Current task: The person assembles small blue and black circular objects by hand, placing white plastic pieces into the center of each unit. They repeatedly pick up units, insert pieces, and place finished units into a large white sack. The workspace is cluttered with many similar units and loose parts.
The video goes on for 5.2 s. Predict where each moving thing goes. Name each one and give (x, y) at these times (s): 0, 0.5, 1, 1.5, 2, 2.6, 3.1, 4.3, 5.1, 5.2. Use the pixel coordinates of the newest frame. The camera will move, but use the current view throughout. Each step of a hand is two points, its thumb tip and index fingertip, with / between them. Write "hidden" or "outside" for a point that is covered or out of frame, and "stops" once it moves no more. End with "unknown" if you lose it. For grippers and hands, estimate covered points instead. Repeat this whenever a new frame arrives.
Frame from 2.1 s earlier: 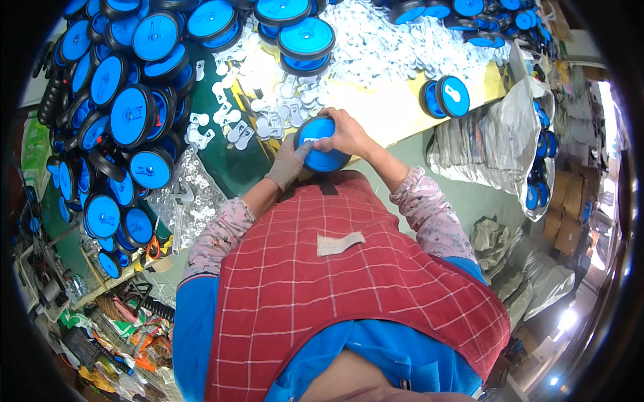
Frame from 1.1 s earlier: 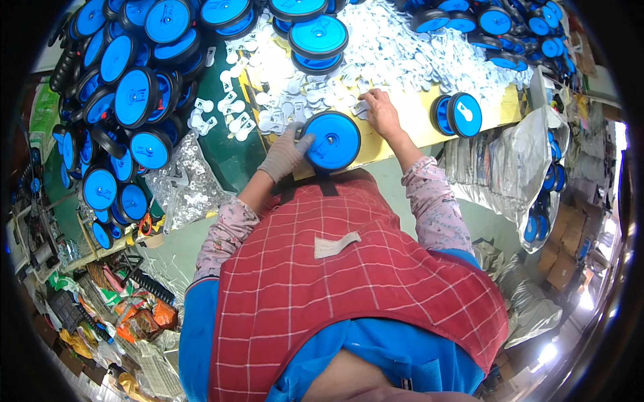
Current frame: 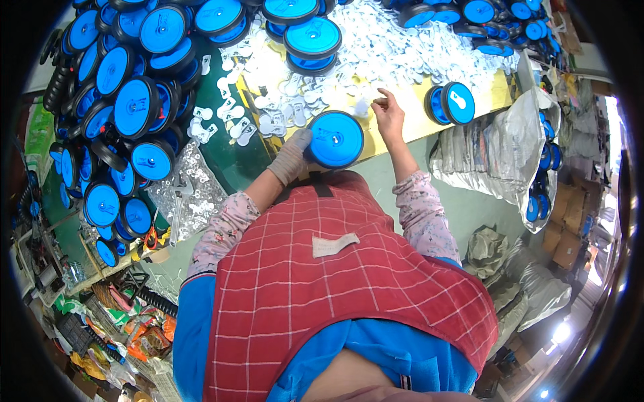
blue and black double wheel: (335, 140) (335, 140) (333, 138) (373, 155) (435, 99) stops
blue and black double wheel: (312, 44) (312, 44) (312, 44) (312, 44) (322, 67) (332, 141) (334, 140) (341, 148) (347, 139) (345, 140)
white plastic insert: (362, 107) (359, 99) (326, 135) (370, 153) (442, 94) stops
white plastic insert: hidden hidden hidden (350, 116) (350, 116) (371, 116) (365, 129) hidden hidden hidden
white plastic insert: hidden hidden hidden hidden hidden hidden hidden (376, 97) (360, 125) (358, 126)
left hand: (307, 129)/(317, 131) (309, 132)/(319, 135) (320, 132)/(325, 125) (312, 120)/(308, 111) (292, 61)/(307, 65) (314, 153)/(305, 146) (311, 122)/(324, 124) (323, 162)/(334, 150) (329, 132)/(333, 133) (327, 131)/(334, 133)
right hand: (373, 105)/(378, 92) (351, 104)/(362, 98) (334, 149)/(332, 129) (377, 134)/(374, 127) (355, 121)/(354, 107) (375, 131)/(377, 118) (359, 139)/(368, 124) (378, 102)/(376, 93) (363, 131)/(360, 113) (349, 136)/(346, 117)

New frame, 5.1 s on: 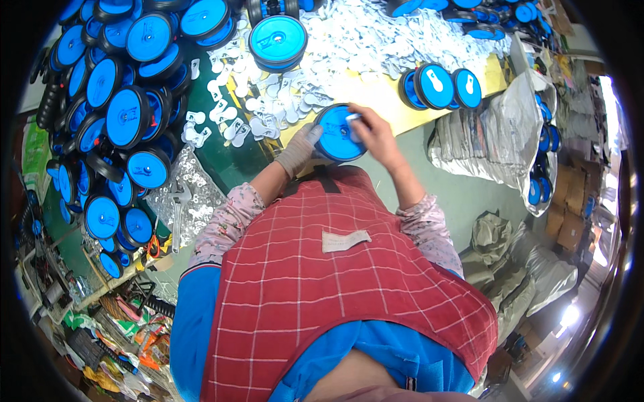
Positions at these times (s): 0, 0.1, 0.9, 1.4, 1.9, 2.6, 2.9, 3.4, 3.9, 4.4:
blue and black double wheel: (428, 87) (428, 87) (428, 87) (428, 87) (428, 87) (427, 106) (462, 168) (538, 212) (584, 172) (588, 185)
blue and black double wheel: (463, 88) (463, 88) (463, 88) (463, 88) (463, 88) (463, 88) (463, 88) (461, 88) (566, 90) (557, 118)
blue and black double wheel: (340, 133) (339, 133) (342, 133) (342, 131) (342, 135) (406, 156) (438, 210) (506, 232) (562, 177) (569, 176)
white plastic insert: (435, 80) (435, 80) (435, 80) (435, 80) (435, 80) (421, 100) (454, 168) (536, 209) (568, 190) (588, 176)
white plastic insert: (353, 118) (351, 119) (337, 129) (331, 124) (340, 132) (400, 159) (433, 214) (505, 234) hidden hidden
left hand: (322, 127)/(326, 127) (320, 125)/(327, 127) (331, 130)/(325, 125) (328, 123)/(323, 120) (332, 119)/(325, 120) (322, 103)/(323, 105) (383, 121)/(381, 119) (431, 61)/(430, 65) (547, 66)/(543, 52) (548, 112)/(545, 106)
right hand: (356, 123)/(352, 106) (342, 129)/(338, 110) (339, 133)/(353, 106) (335, 128)/(337, 102) (366, 123)/(360, 116) (428, 117)/(417, 115) (451, 184)/(449, 179) (520, 225)/(520, 221) (565, 179)/(572, 182) (574, 187)/(577, 193)

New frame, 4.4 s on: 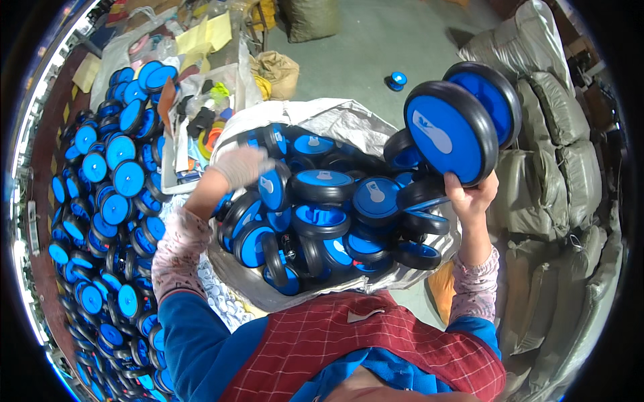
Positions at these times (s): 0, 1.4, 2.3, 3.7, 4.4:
left hand: (271, 170)/(263, 164) (186, 252)/(183, 244) outside outside outside
right hand: (446, 171)/(464, 147) (369, 108)/(361, 93) (252, 380)/(245, 378) outside outside

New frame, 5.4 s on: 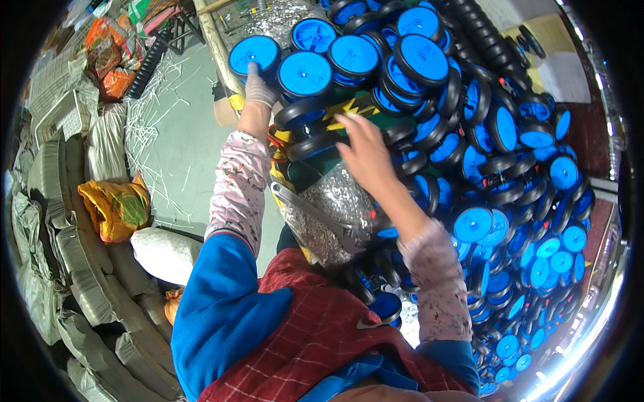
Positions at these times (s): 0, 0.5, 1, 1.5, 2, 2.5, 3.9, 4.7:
blue and black double wheel: (254, 58) (255, 62) (496, 312) (474, 311) (464, 329) stops
blue and black double wheel: (305, 76) (305, 89) (426, 333) (430, 314) (432, 301) stops
blue and black double wheel: (307, 131) (401, 166) (461, 341) (421, 334) (387, 339) (383, 342) (388, 350) (389, 343)
white plastic insert: hidden hidden hidden hidden hidden (402, 341) (389, 345) hidden
left hand: (250, 61)/(273, 59) (264, 61)/(285, 64) (470, 316)/(468, 309) (493, 291)/(494, 283) (446, 339)/(456, 327) (386, 338)/(387, 323) (389, 343)/(388, 331) (379, 332)/(380, 323)
right hand: (341, 146)/(339, 120) (431, 180)/(449, 165) (450, 353)/(452, 346) (414, 346)/(414, 339) (388, 345)/(391, 338) (401, 338)/(402, 337) (387, 347)/(406, 343) (407, 353)/(416, 351)

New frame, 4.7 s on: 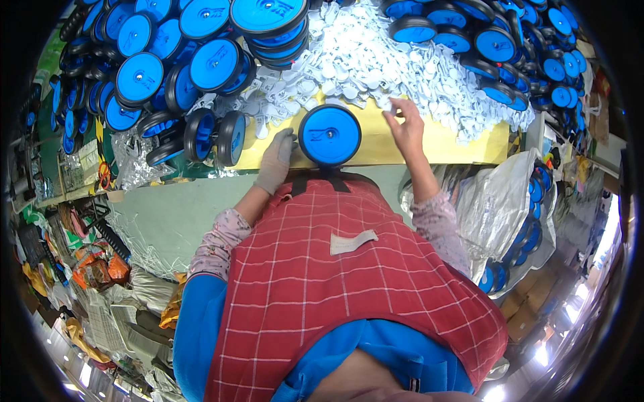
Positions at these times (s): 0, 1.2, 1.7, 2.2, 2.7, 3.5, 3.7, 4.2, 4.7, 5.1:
blue and black double wheel: (270, 14) (270, 14) (294, 65) (329, 135) (331, 132) (332, 126) (332, 132) (333, 132) (348, 140) (399, 126)
blue and black double wheel: (329, 136) (418, 140) (439, 142) stops
white plastic insert: (390, 108) (417, 139) (444, 149) stops
white plastic insert: hidden hidden hidden hidden hidden (367, 83) (372, 79) (321, 128) (339, 137) (366, 133)
left hand: (298, 141)/(299, 133) (283, 84)/(282, 73) (249, 67)/(257, 59) (314, 111)/(307, 102) (309, 117)/(318, 119) (319, 158)/(327, 143) (311, 153)/(309, 136) (324, 108)/(324, 104) (331, 141)/(322, 125) (235, 143)/(212, 132)
right hand: (383, 116)/(387, 101) (418, 133)/(423, 113) (448, 107)/(447, 100) (345, 146)/(339, 128) (333, 150)/(329, 137) (370, 87)/(369, 78) (372, 88)/(373, 75) (332, 140)/(334, 126) (349, 140)/(356, 105) (333, 93)/(339, 86)

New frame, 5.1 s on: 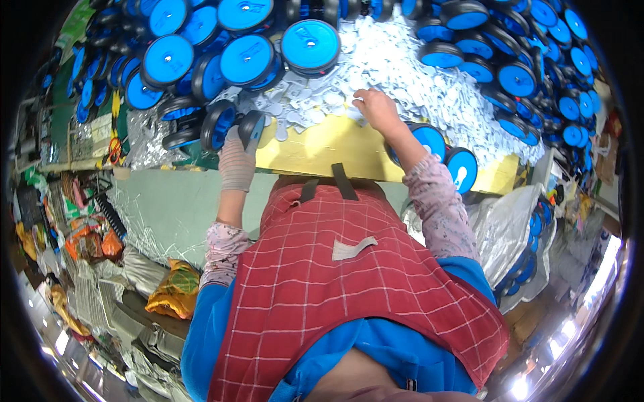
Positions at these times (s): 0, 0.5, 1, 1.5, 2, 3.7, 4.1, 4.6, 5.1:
blue and black double wheel: (310, 47) (310, 47) (310, 47) (310, 47) (310, 47) (310, 47) (304, 48) (350, 152) (338, 162)
blue and black double wheel: (419, 145) (419, 145) (419, 145) (419, 145) (419, 145) (412, 143) (571, 272) hidden hidden
blue and black double wheel: (232, 129) (326, 151) (327, 146) (328, 146) (328, 148) (393, 199) (551, 275) hidden hidden
white plastic insert: (386, 150) (418, 152) (418, 152) (418, 152) hidden (410, 150) hidden hidden hidden
white plastic insert: (356, 102) (358, 106) (323, 138) (318, 142) hidden hidden hidden hidden hidden
white plastic insert: hidden hidden hidden hidden (359, 110) (380, 200) hidden hidden hidden
left hand: (256, 139)/(234, 125) (311, 138)/(316, 134) (325, 142)/(326, 129) (321, 142)/(320, 132) (325, 173)/(326, 156) (285, 53)/(304, 57) (277, 61)/(266, 35) (302, 129)/(311, 126) (314, 154)/(321, 147)
right hand: (357, 105)/(364, 100) (359, 113)/(360, 98) (332, 145)/(333, 133) (329, 151)/(332, 131) (363, 118)/(356, 114) (410, 159)/(406, 161) (546, 270)/(552, 279) (525, 230)/(528, 224) (378, 132)/(382, 124)

